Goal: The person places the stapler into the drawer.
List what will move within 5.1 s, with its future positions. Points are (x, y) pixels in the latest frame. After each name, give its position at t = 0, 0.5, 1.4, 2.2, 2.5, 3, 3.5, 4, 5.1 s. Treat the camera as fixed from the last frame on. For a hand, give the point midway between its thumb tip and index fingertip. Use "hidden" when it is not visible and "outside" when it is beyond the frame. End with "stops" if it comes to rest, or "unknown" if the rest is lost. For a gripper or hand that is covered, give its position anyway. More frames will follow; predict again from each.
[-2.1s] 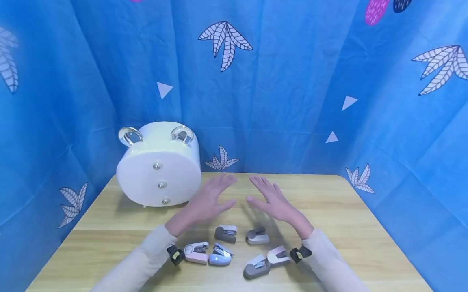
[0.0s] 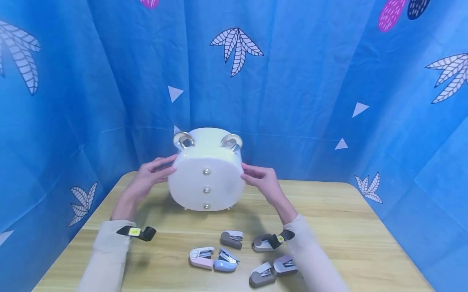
white bear-shaped drawer organizer: (207, 169) (239, 169) (244, 170) (247, 170) stops
white drawer with arched front: (207, 170) (240, 170) (245, 170) (249, 170) (249, 170) (247, 173) (249, 187) (249, 196) (249, 197)
white rectangular drawer with pearl knob: (207, 191) (239, 190) (247, 191) (247, 193) (247, 193) (247, 193) (247, 193) hidden hidden
left hand: (171, 162) (205, 161) (212, 153) (220, 144) stops
right hand: (238, 171) (269, 172) (275, 173) (250, 178) (243, 173) (242, 176) (243, 194) (242, 208) (248, 233)

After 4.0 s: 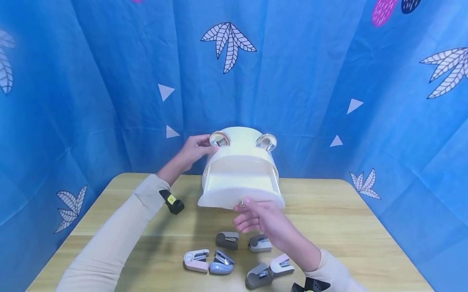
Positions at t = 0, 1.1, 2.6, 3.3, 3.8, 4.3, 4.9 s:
pink, white and gray mini stapler: (282, 264) (282, 264) (294, 237) (273, 166) (238, 169) (230, 174) (229, 177)
right hand: (234, 206) (240, 231) (294, 242) (273, 171) (242, 169) (232, 170) (228, 172)

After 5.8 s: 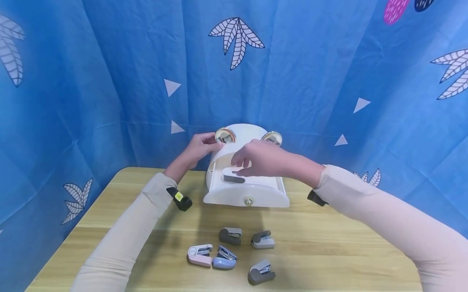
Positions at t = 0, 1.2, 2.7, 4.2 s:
dark gray mini stapler: (261, 273) (261, 273) (267, 247) (269, 174)
right hand: (232, 173) (251, 260) (264, 251) (272, 175)

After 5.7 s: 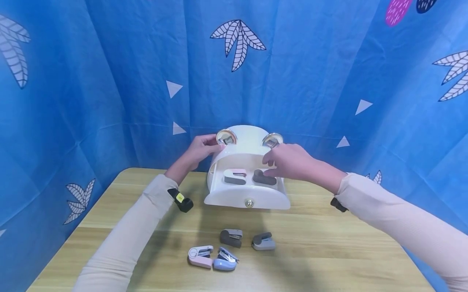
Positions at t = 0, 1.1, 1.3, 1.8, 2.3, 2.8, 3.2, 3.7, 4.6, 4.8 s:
white drawer with arched front: (248, 195) (248, 195) (248, 195) (248, 194) (248, 187) (247, 176) (248, 170) stops
right hand: (262, 172) (247, 216) (246, 216) (244, 213) (242, 202) (242, 188) (243, 180) (243, 175) (246, 183) (248, 187)

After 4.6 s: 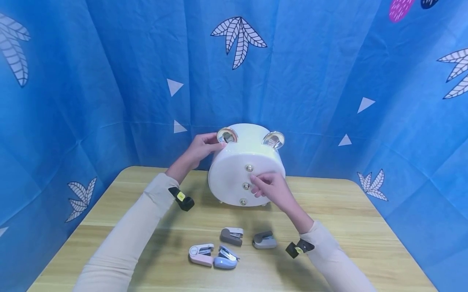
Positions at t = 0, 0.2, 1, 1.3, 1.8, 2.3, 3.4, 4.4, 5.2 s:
white rectangular drawer with pearl knob: (246, 186) (246, 186) (247, 187) (246, 187) (246, 190) (248, 196) (249, 204) stops
gray and white mini stapler: (265, 240) (265, 240) (265, 240) (265, 240) (265, 240) (265, 240) (265, 240) (264, 244) (276, 262)
right hand: (247, 182) (249, 186) (243, 188) (242, 188) (241, 192) (241, 206) (243, 224) (258, 247) (272, 266)

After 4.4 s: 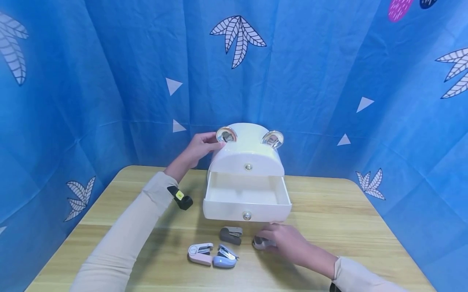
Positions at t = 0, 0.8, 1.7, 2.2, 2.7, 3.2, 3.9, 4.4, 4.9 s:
gray and white mini stapler: (263, 243) (275, 260) (262, 194) (239, 182) (229, 187) (228, 190) (233, 194) stops
right hand: (257, 245) (271, 264) (256, 197) (236, 186) (223, 190) (225, 192) (223, 189) (226, 185) (232, 192)

